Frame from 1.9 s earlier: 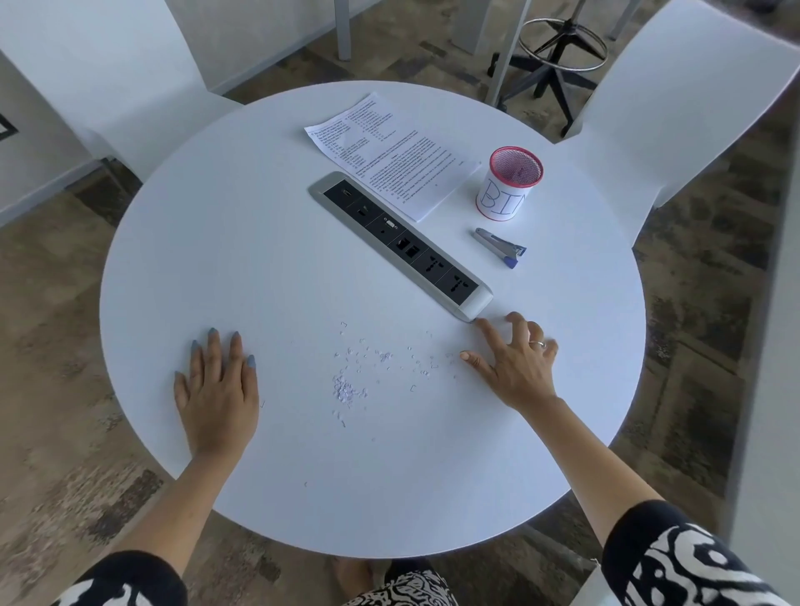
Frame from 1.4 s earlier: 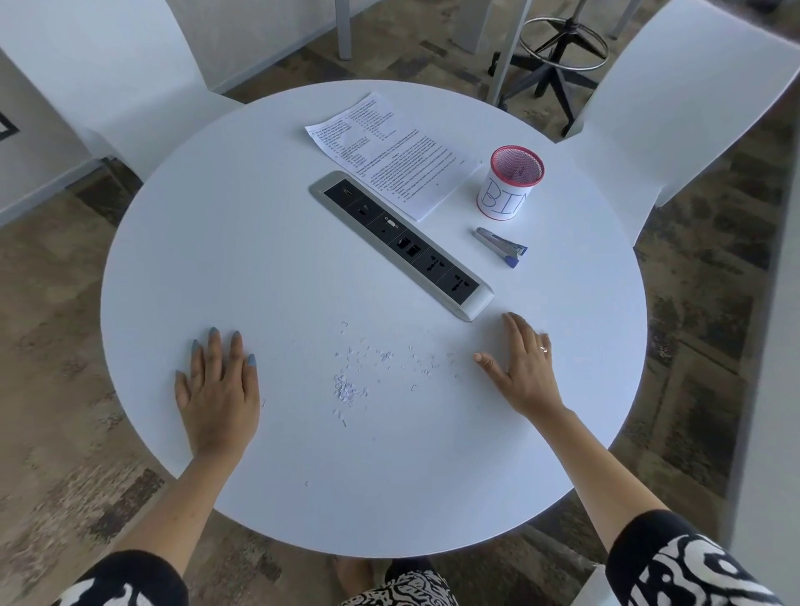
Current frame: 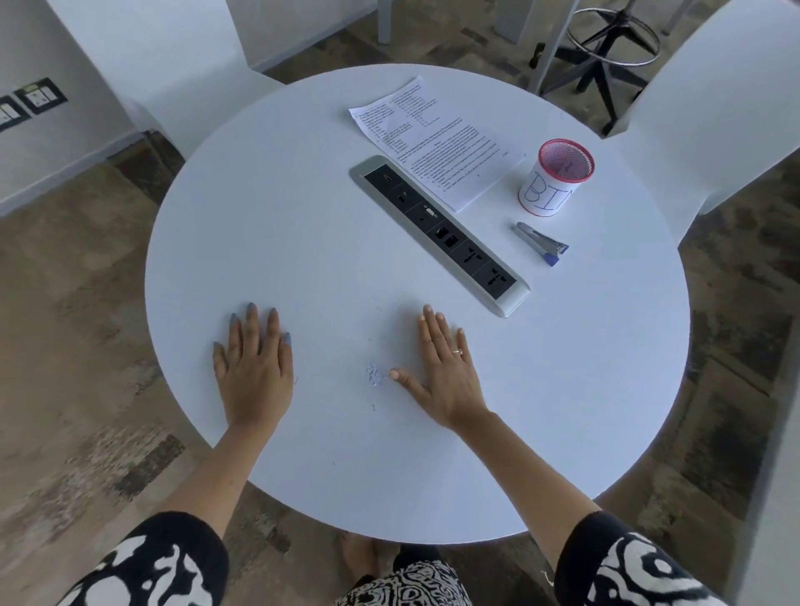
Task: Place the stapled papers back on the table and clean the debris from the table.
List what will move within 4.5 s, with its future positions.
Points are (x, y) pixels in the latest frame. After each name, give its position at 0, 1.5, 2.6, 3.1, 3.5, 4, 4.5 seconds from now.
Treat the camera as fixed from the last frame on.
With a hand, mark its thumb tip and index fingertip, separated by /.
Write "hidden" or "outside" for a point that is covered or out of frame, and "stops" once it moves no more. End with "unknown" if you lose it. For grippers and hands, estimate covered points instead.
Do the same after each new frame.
small white paper scraps: (376, 375) (385, 360) (405, 355) (397, 353) (392, 351) hidden hidden
left hand: (282, 341)/(269, 319) (374, 346)/(352, 318) (288, 367)/(292, 330) (289, 370)/(290, 333) (296, 347)/(299, 315) (309, 322)/(309, 296) (307, 321)/(308, 295)
right hand: (393, 368)/(421, 316) (408, 365)/(442, 327) (309, 474)/(316, 404) (400, 357)/(425, 321) (385, 408)/(434, 342) (363, 332)/(402, 287) (375, 337)/(369, 327)

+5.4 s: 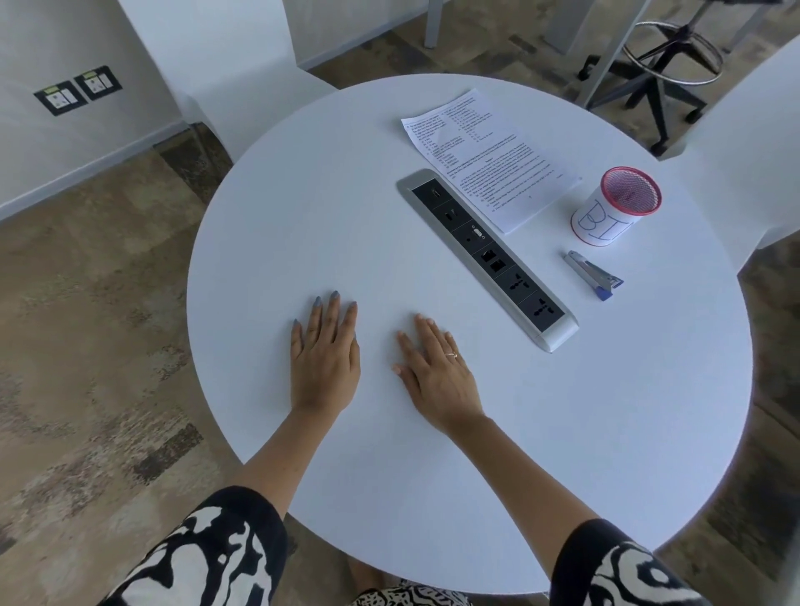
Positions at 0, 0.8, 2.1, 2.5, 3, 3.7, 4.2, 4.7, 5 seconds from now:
small white paper scraps: hidden (440, 354) (444, 377) (444, 377) (444, 377) (448, 365) (452, 357) (451, 362) (450, 365)
left hand: (345, 337)/(346, 309) (346, 337)/(347, 310) (371, 323)/(365, 297) stops
right hand: (400, 362)/(405, 335) (465, 393)/(443, 383) (643, 175)/(633, 172) (661, 168)/(636, 168) (560, 196)/(549, 198) (418, 337)/(439, 313) (450, 309)/(443, 310) (456, 380)/(438, 352) (480, 379)/(466, 376)

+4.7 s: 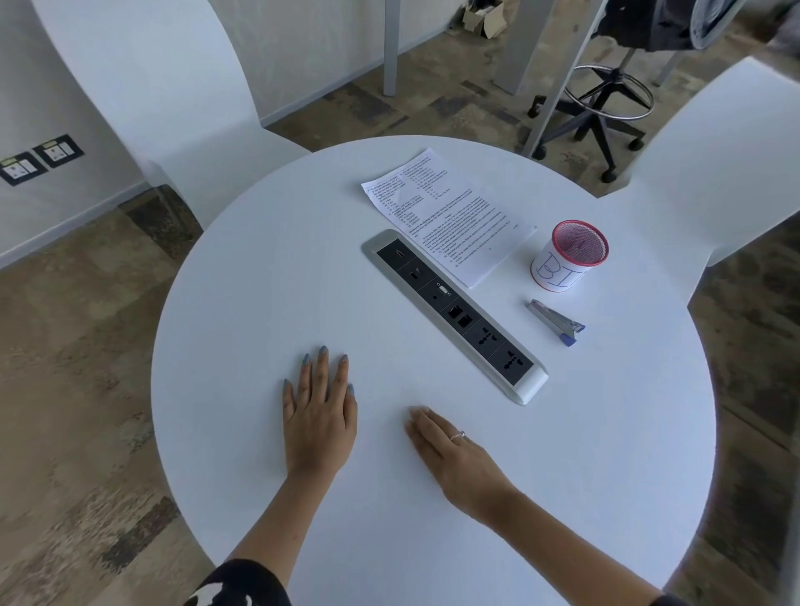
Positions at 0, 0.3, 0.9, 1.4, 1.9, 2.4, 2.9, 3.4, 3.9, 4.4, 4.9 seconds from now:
right hand: (433, 447)/(413, 418) (457, 442)/(443, 440) (493, 353)/(493, 350) (594, 235)/(585, 234) (594, 232)/(589, 222) (505, 307)/(501, 299) (421, 460)/(468, 416) (384, 429)/(430, 391) (401, 406)/(441, 367) (410, 433)/(406, 413) (446, 447)/(426, 441)

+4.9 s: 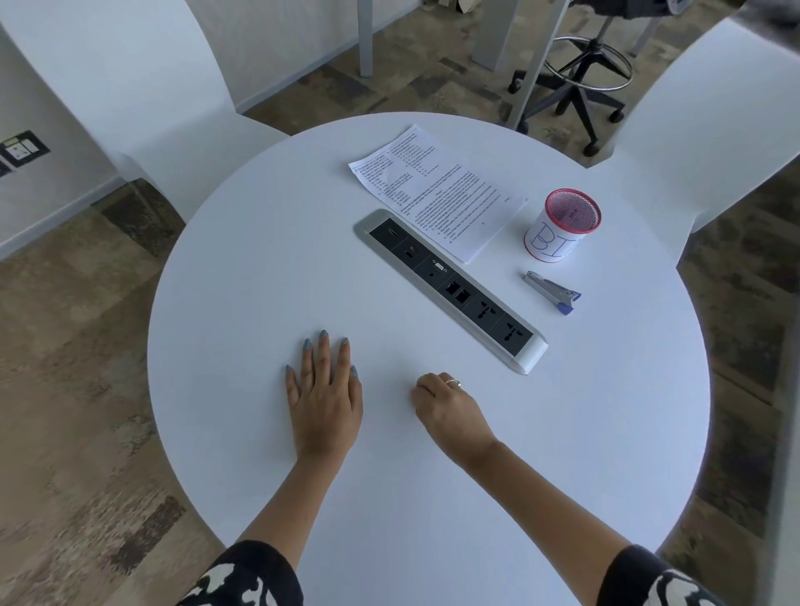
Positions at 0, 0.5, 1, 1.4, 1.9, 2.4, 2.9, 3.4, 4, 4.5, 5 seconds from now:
right hand: (453, 420)/(434, 415) (493, 305)/(500, 308) (583, 214)/(571, 203) (593, 200)/(572, 200) (527, 231)/(527, 242) (526, 269)/(529, 272) (527, 272)/(531, 279) (593, 189)/(585, 192) (595, 190)/(584, 195) (605, 196)/(585, 194) (472, 281)/(459, 277)

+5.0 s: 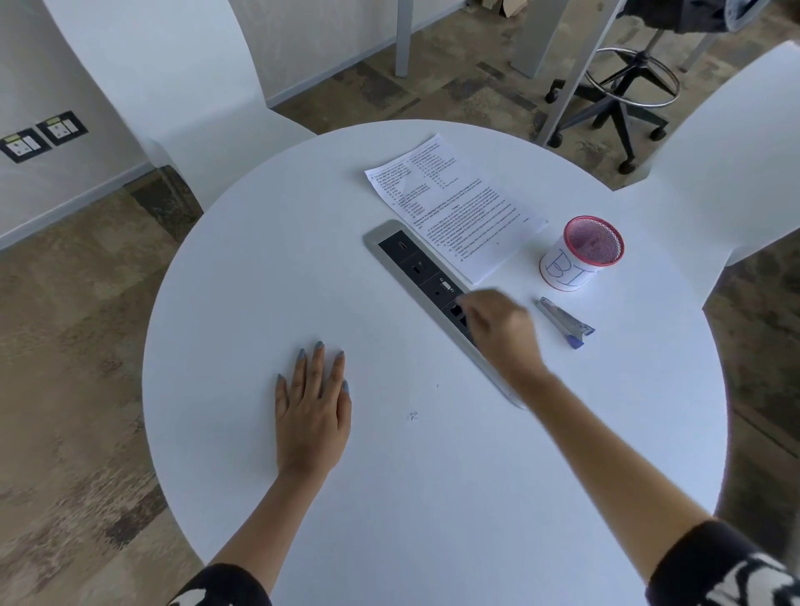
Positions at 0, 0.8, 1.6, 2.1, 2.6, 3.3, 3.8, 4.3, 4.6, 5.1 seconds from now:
right hand: (476, 309)/(462, 303) (436, 419)/(423, 401) (458, 467)/(427, 458) (440, 408)/(436, 408) (624, 238)/(633, 236) (614, 236)/(596, 230) (594, 215)/(577, 220) (434, 404)/(431, 395) (409, 442)/(441, 400) (424, 421)/(427, 405)

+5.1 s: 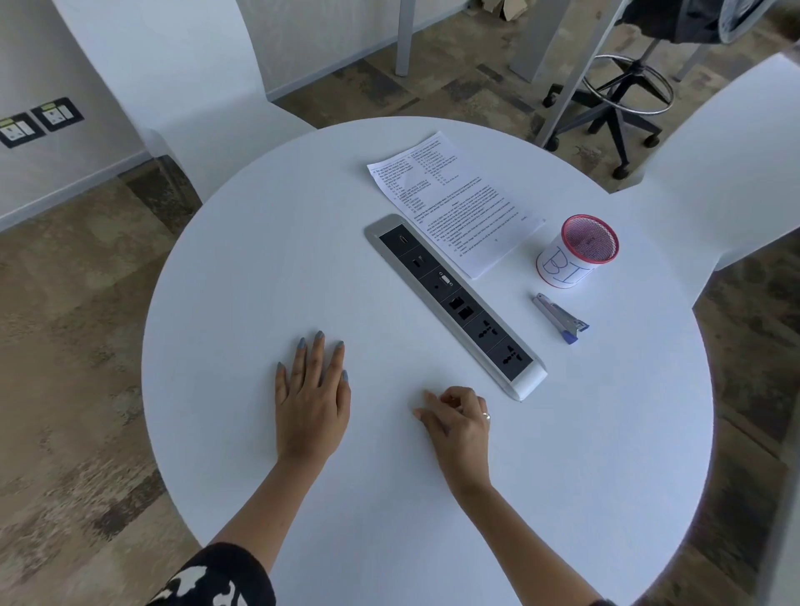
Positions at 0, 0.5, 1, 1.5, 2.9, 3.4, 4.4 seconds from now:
right hand: (422, 410)/(425, 395) (436, 407)/(428, 408) (542, 333)/(541, 333) (637, 228)/(617, 228) (437, 404)/(440, 414) (445, 409)/(441, 417) (626, 222)/(620, 231)

